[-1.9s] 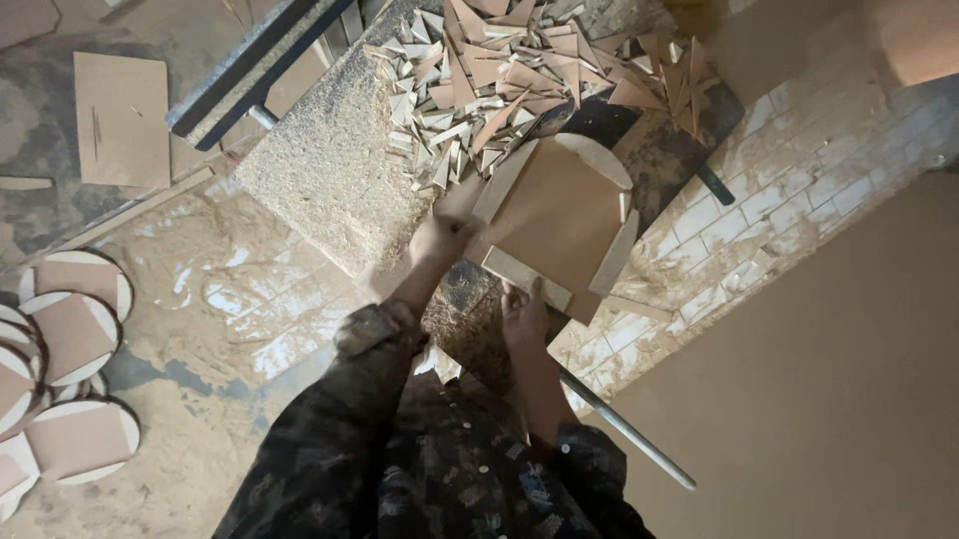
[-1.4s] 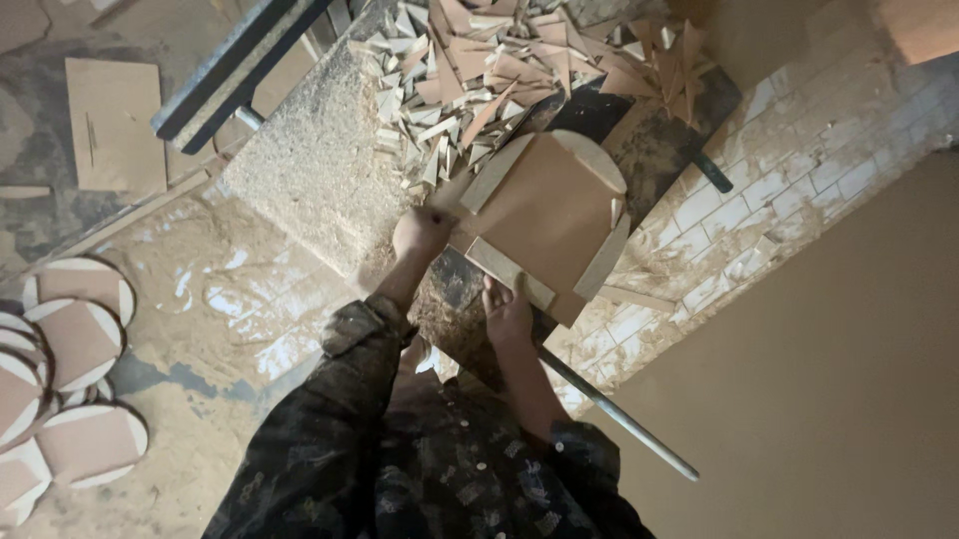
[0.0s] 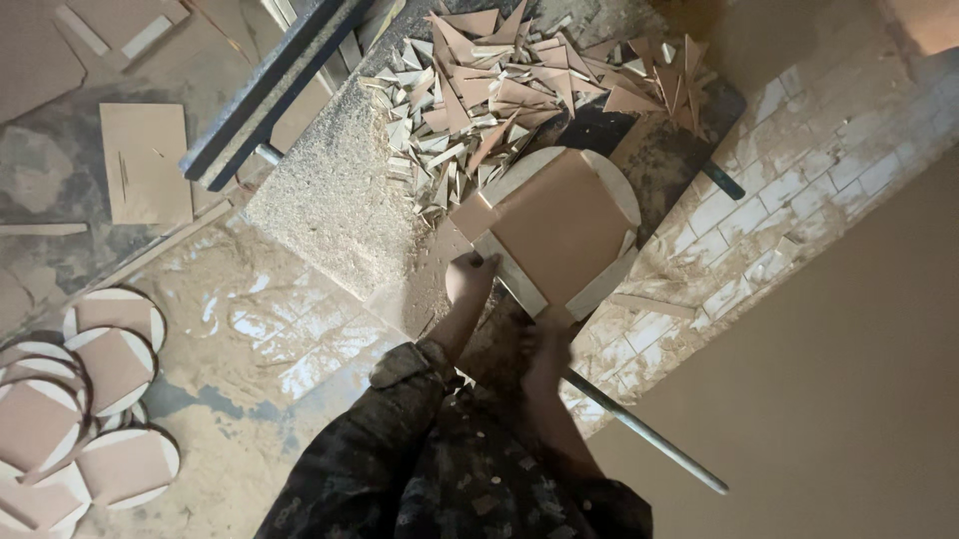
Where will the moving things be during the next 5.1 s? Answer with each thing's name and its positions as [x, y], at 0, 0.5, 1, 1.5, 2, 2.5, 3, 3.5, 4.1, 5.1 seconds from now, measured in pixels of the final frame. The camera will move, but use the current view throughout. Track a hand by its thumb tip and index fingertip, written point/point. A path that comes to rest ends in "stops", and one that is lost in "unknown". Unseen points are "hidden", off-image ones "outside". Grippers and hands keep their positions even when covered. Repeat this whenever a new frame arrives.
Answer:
rounded brown board with pale wood edge strips: [554, 232] [569, 215] [593, 192] [562, 240] [554, 245] [552, 243] [561, 229] [582, 203] [562, 235] [578, 210]
left hand: [505, 246]/[494, 256] [519, 219]/[509, 236] [542, 195]/[525, 217] [502, 244]/[491, 266] [493, 238]/[480, 252] [503, 250]/[496, 269] [512, 235]/[503, 242] [533, 203]/[519, 225] [507, 226]/[491, 245] [524, 218]/[512, 241]
right hand: [564, 296]/[540, 304] [609, 256]/[603, 267] [621, 235]/[612, 252] [587, 284]/[581, 293] [571, 289]/[564, 302] [563, 288]/[557, 296] [562, 274]/[557, 276] [581, 250]/[587, 249] [545, 279]/[544, 283] [556, 245]/[541, 265]

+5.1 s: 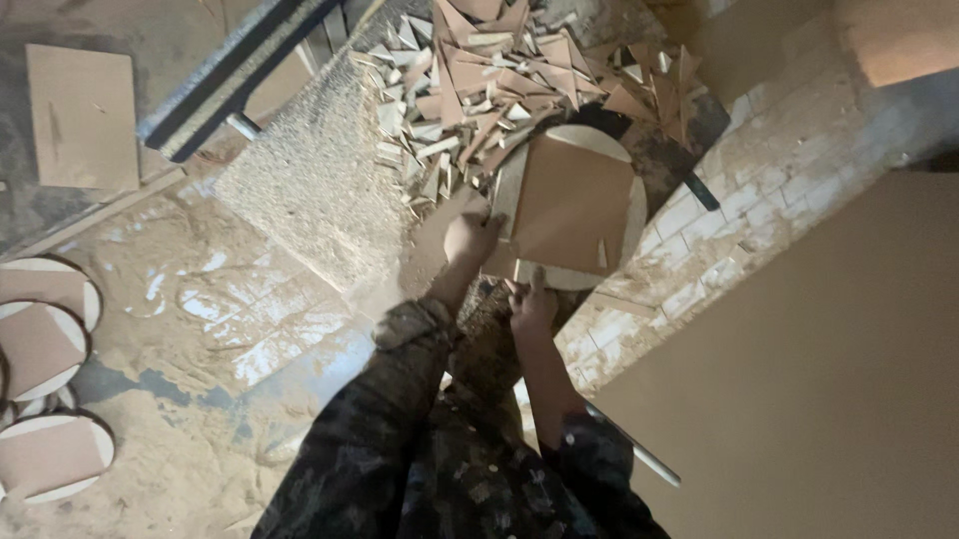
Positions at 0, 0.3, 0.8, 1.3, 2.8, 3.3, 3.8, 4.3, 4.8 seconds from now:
rounded brown board with pale wood edge strips: [568, 207] [547, 240] [543, 240] [546, 239] [545, 237] [547, 241] [551, 240] [561, 226] [592, 209]
left hand: [514, 211]/[499, 233] [491, 241]/[471, 255] [488, 228]/[468, 242] [487, 231]/[466, 247] [463, 241]/[450, 255] [463, 216]/[449, 229] [458, 241]/[447, 247] [512, 249]/[499, 257] [549, 213]/[527, 233]
right hand: [544, 241]/[527, 260] [528, 272]/[513, 276] [557, 284]/[545, 279] [557, 282]/[549, 278] [548, 277]/[528, 275] [532, 277]/[503, 279] [531, 274]/[504, 272] [539, 256]/[516, 257] [573, 228]/[546, 231]

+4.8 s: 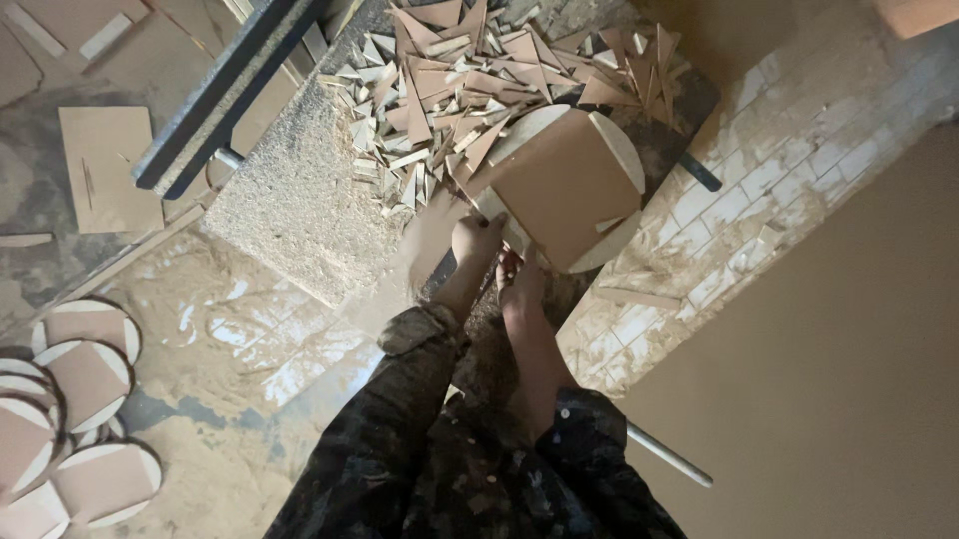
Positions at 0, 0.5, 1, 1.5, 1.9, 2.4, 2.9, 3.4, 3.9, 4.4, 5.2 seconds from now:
rounded brown board with pale wood edge strips: [560, 189] [535, 239] [531, 238] [531, 238] [535, 234] [565, 198] [535, 242] [535, 242] [536, 241] [538, 237] [540, 230]
left hand: [517, 198]/[500, 220] [483, 252]/[475, 273] [478, 249]/[466, 264] [473, 243]/[466, 264] [485, 245]/[473, 262] [510, 196]/[498, 221] [483, 258]/[471, 266] [482, 241]/[471, 266] [486, 249]/[474, 271] [490, 246]/[475, 267] [489, 242]/[475, 262]
right hand: [541, 209]/[515, 216] [579, 278]/[556, 271] [584, 273]/[560, 277] [567, 281]/[547, 284] [561, 279]/[541, 280] [580, 242]/[565, 246] [556, 290]/[544, 288] [547, 288]/[533, 288] [546, 287]/[533, 287] [546, 283]/[533, 283] [548, 278]/[537, 278]

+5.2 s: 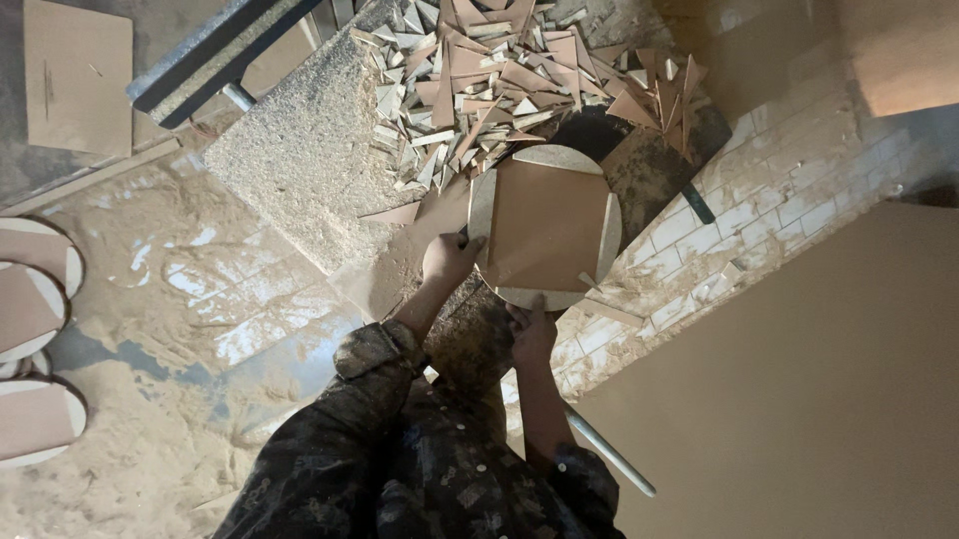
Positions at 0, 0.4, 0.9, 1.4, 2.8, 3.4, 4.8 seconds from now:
right hand: [545, 274]/[532, 272] [546, 275]/[538, 272] [548, 271]/[537, 268] [548, 273]/[533, 272] [540, 273]/[523, 274] [530, 276]/[507, 274] [524, 262]/[497, 260]

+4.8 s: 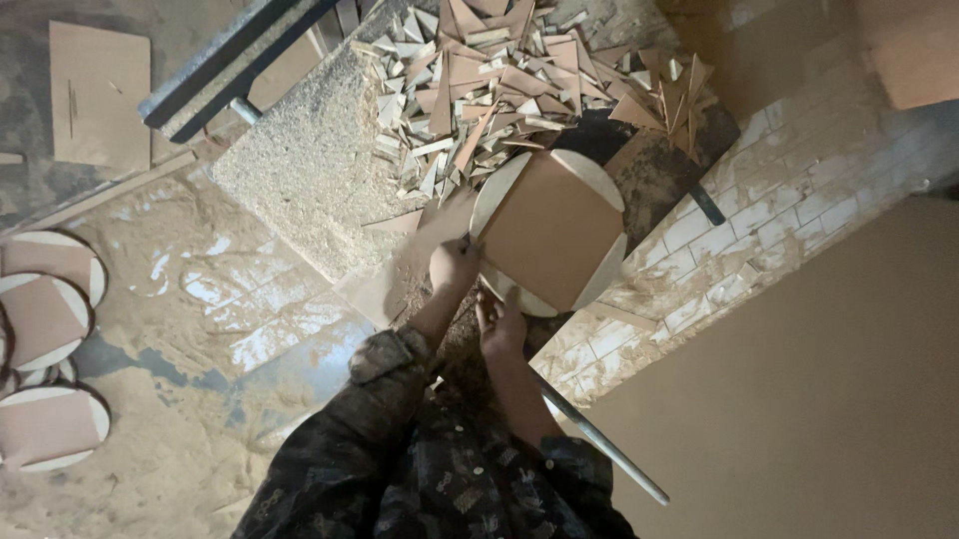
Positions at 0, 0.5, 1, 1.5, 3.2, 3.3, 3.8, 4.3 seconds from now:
left hand: [489, 231]/[476, 246] [488, 226]/[474, 236] [486, 224]/[472, 237] [500, 219]/[492, 244] [506, 401]/[507, 403] [528, 407]/[527, 409] unknown
right hand: [525, 262]/[498, 261] [519, 264]/[489, 260] [513, 260]/[482, 258] [526, 266]/[498, 261] [651, 452]/[652, 444] [730, 507]/[731, 496] outside outside

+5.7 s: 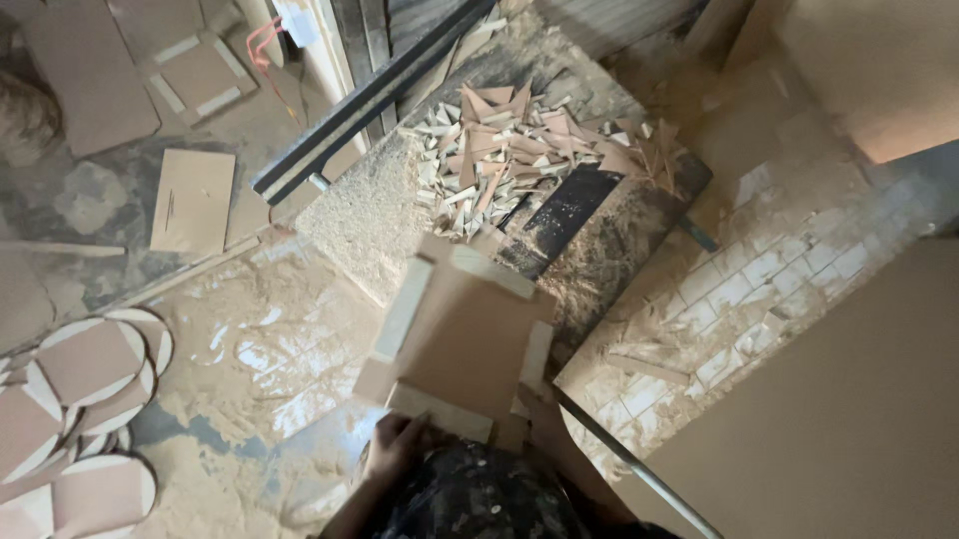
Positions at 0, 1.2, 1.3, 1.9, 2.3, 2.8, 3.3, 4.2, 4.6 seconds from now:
square brown board with four wood strips: [462, 344] [416, 198] [432, 182] [609, 62] [678, 66] [645, 25] [660, 338] [596, 270] [588, 248]
dusty saw table top with fence: [502, 202] [521, 226] [522, 215] [530, 204] [518, 196] [495, 211] [504, 229] stops
left hand: [433, 410]/[435, 429] [360, 174]/[356, 173] [377, 151]/[371, 158] [602, 12]/[583, 17] [693, 23]/[676, 16] [624, 55]/[622, 40] [566, 353]/[559, 348] [544, 310]/[528, 322] [540, 302]/[526, 307]
right hand: [510, 385]/[504, 368] [581, 419]/[571, 417] [593, 420]/[585, 416] [634, 403]/[628, 397] [627, 408]/[620, 409] [621, 417]/[613, 408] [620, 396]/[611, 383] [602, 333]/[598, 333] [597, 330]/[592, 332]

